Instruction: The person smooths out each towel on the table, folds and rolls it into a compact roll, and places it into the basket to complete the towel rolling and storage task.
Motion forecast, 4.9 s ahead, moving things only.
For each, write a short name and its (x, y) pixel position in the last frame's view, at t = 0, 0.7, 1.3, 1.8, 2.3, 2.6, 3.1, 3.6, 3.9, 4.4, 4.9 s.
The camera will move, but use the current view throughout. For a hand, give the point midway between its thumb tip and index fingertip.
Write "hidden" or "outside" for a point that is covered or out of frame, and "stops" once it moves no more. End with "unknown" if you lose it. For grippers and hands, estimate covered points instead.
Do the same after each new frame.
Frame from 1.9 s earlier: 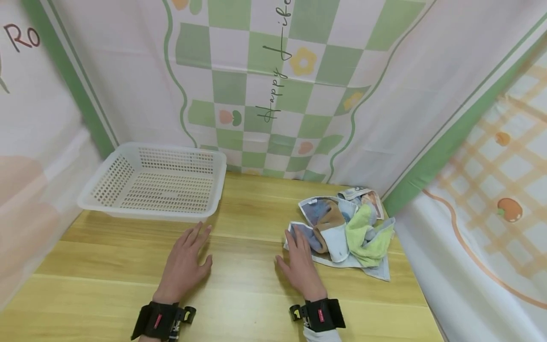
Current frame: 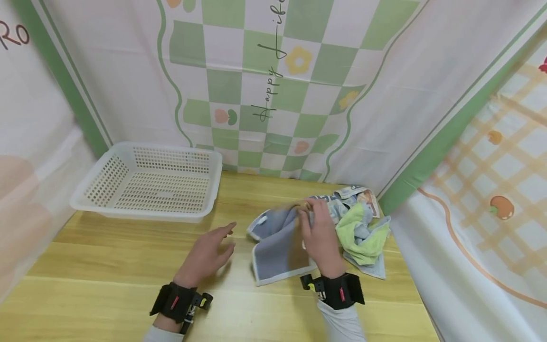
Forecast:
blue towel with brown and gray stripes: (283, 239) (247, 258) (251, 255) (253, 256) (260, 262) (261, 274) (260, 277) (258, 288) (256, 288) (258, 277) (261, 251)
left hand: (243, 236) (236, 252) (211, 268) (222, 243) (211, 254) (207, 249) (214, 237) (202, 250) (199, 246) (197, 234) (195, 214)
right hand: (310, 208) (275, 247) (315, 250) (291, 270) (326, 282) (332, 277) (329, 254) (334, 268) (338, 266) (347, 243) (354, 222)

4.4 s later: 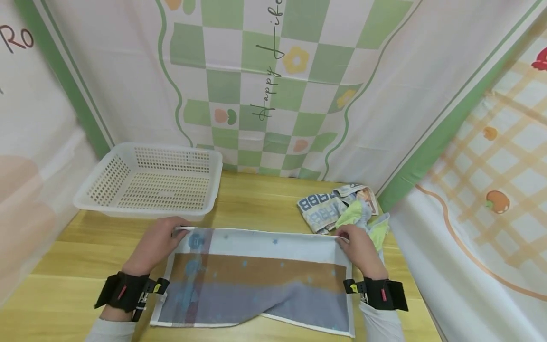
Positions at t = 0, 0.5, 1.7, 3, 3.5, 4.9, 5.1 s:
blue towel with brown and gray stripes: (258, 274) (261, 249) (261, 258) (279, 264) (284, 266) (282, 264) (278, 263)
left hand: (198, 232) (196, 213) (191, 278) (235, 258) (236, 262) (277, 258) (286, 259)
right hand: (346, 240) (352, 219) (344, 282) (356, 275) (376, 275) (323, 248) (296, 253)

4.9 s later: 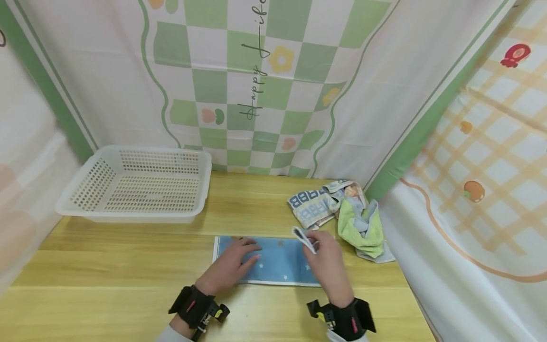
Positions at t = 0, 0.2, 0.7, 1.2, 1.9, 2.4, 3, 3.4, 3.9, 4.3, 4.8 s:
blue towel with brown and gray stripes: (273, 260) (269, 260) (268, 258) (263, 255) (250, 257) (250, 260) (251, 252) (253, 240) (256, 238) (255, 237) (255, 232)
left hand: (269, 255) (277, 256) (269, 268) (261, 252) (217, 258) (239, 270) (245, 254) (268, 270) (257, 275) (257, 267) (261, 264)
right hand: (313, 243) (287, 249) (260, 267) (279, 257) (287, 263) (291, 266) (289, 276) (278, 274) (267, 272) (267, 274) (270, 264)

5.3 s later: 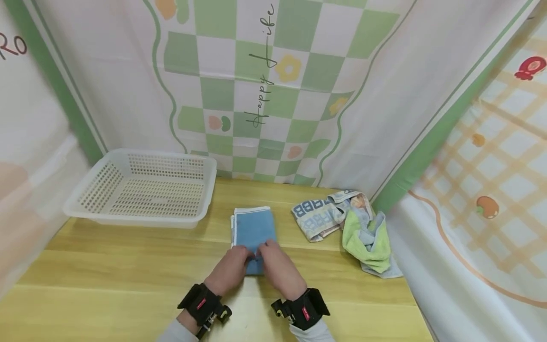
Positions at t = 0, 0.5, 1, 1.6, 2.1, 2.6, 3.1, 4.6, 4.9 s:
blue towel with brown and gray stripes: (254, 237) (255, 234) (252, 233) (256, 238) (251, 242) (258, 246) (254, 247) (260, 255) (258, 254)
left hand: (262, 263) (257, 260) (255, 259) (254, 257) (257, 258) (260, 260) (262, 252) (262, 255) (262, 258)
right hand: (271, 263) (270, 264) (269, 254) (264, 256) (272, 257) (265, 259) (269, 256) (264, 253) (265, 252)

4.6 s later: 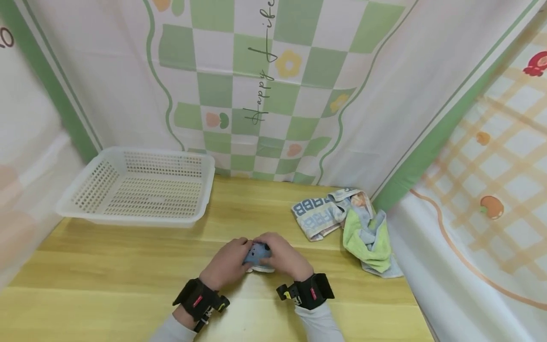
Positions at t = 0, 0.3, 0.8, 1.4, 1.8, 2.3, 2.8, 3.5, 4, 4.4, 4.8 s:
blue towel with brown and gray stripes: (259, 256) (256, 254) (247, 245) (189, 199) (138, 184) (120, 174) (119, 180) (123, 188) (126, 195) stops
left hand: (262, 255) (262, 258) (255, 252) (209, 206) (147, 182) (119, 167) (114, 170) (122, 185) (122, 180) (164, 162) (223, 171)
right hand: (264, 253) (265, 252) (257, 243) (212, 193) (201, 196) (205, 205) (205, 207) (205, 207) (205, 207) (209, 206) (249, 215)

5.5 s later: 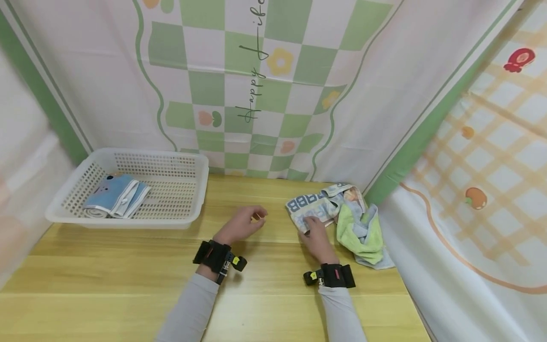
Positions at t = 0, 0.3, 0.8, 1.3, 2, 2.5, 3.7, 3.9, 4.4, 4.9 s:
white towel with RABBIT lettering: (320, 206) (315, 205) (296, 213) (291, 219) (260, 233) (255, 219) (263, 266) (263, 262) (265, 248) (264, 262)
left hand: (275, 219) (275, 227) (274, 230) (261, 208) (242, 195) (219, 184) (225, 258) (227, 257) (230, 245) (226, 249)
right hand: (311, 226) (300, 226) (273, 226) (275, 225) (299, 225) (325, 197) (328, 259) (326, 256) (325, 249) (327, 273)

